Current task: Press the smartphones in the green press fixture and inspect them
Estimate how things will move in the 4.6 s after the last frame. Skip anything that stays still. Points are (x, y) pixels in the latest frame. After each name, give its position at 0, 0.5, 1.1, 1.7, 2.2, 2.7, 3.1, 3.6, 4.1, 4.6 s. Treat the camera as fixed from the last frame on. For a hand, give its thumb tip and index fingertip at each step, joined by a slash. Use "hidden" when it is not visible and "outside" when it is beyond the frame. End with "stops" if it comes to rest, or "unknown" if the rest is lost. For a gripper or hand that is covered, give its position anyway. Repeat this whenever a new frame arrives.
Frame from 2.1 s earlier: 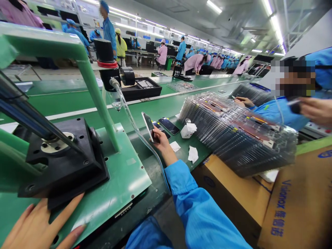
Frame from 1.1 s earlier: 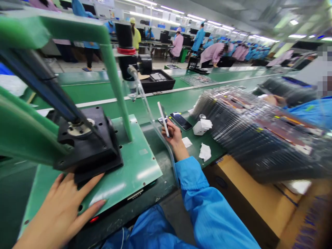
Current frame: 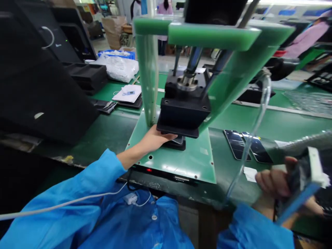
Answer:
white-edged smartphone with yellow-tabbed film: (301, 185) (188, 149) (170, 126) (171, 128) (171, 128) hidden hidden hidden hidden hidden
white-edged smartphone with yellow-tabbed film: (175, 139) (131, 171) (110, 123) (125, 135) (139, 157) (168, 160) (168, 155) (171, 155) stops
left hand: (175, 134)/(173, 130) (109, 188)/(121, 174) (111, 159)/(108, 138) (132, 169)/(125, 139) (148, 202)/(131, 155) (147, 151)/(153, 146) (144, 151)/(149, 156) (146, 170)/(157, 170) (158, 142)/(155, 144) (156, 142)/(154, 144)
right hand: (288, 182)/(287, 160) (191, 146)/(189, 131) (170, 126)/(176, 122) (194, 178)/(190, 159) (160, 170)/(157, 161) (182, 163)/(184, 166) (183, 159)/(184, 164) (184, 157)/(184, 156) (189, 153)/(191, 153) (191, 155)/(190, 151)

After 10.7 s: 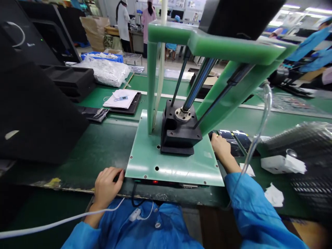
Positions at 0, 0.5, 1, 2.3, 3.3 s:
black-screen smartphone: (245, 143) (244, 143) (242, 142) (219, 133) (221, 134)

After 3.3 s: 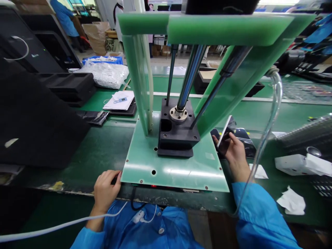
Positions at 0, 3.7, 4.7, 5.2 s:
white-edged smartphone with yellow-tabbed film: hidden (53, 182) (61, 170) (176, 170)
black-screen smartphone: (225, 133) (166, 136) (167, 141) hidden
left hand: (119, 175)/(121, 175) (69, 210)/(80, 196) (131, 200)/(101, 161) (145, 176)/(138, 144)
right hand: (229, 134)/(230, 134) (174, 133)/(175, 131) (191, 204)/(186, 176) (191, 181)/(190, 172)

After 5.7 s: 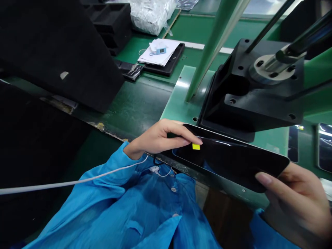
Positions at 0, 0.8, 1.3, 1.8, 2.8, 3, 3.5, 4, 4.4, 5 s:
white-edged smartphone with yellow-tabbed film: (230, 159) (232, 153) (227, 159) (228, 164) (216, 163) (214, 163) (220, 169) (220, 171) (220, 175) (219, 182)
white cleaning wipe: hidden hidden hidden hidden outside outside outside outside (271, 178) (270, 182)
left hand: (190, 143)/(203, 144) (183, 143)/(197, 150) (187, 146)/(202, 153) (187, 149)/(189, 163) unknown
right hand: (254, 170)/(252, 166) (261, 170)/(257, 165) (251, 173)/(270, 147) (251, 179)/(273, 160) outside outside unknown

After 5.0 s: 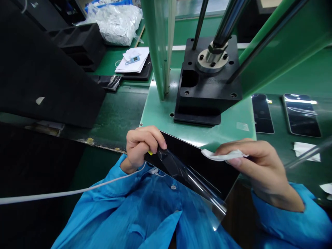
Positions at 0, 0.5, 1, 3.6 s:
white cleaning wipe: (224, 155) (238, 142) (227, 162) (226, 162)
right hand: (224, 154)/(219, 158) (247, 139)/(235, 142) (236, 161)/(224, 167) (218, 159)/(211, 158)

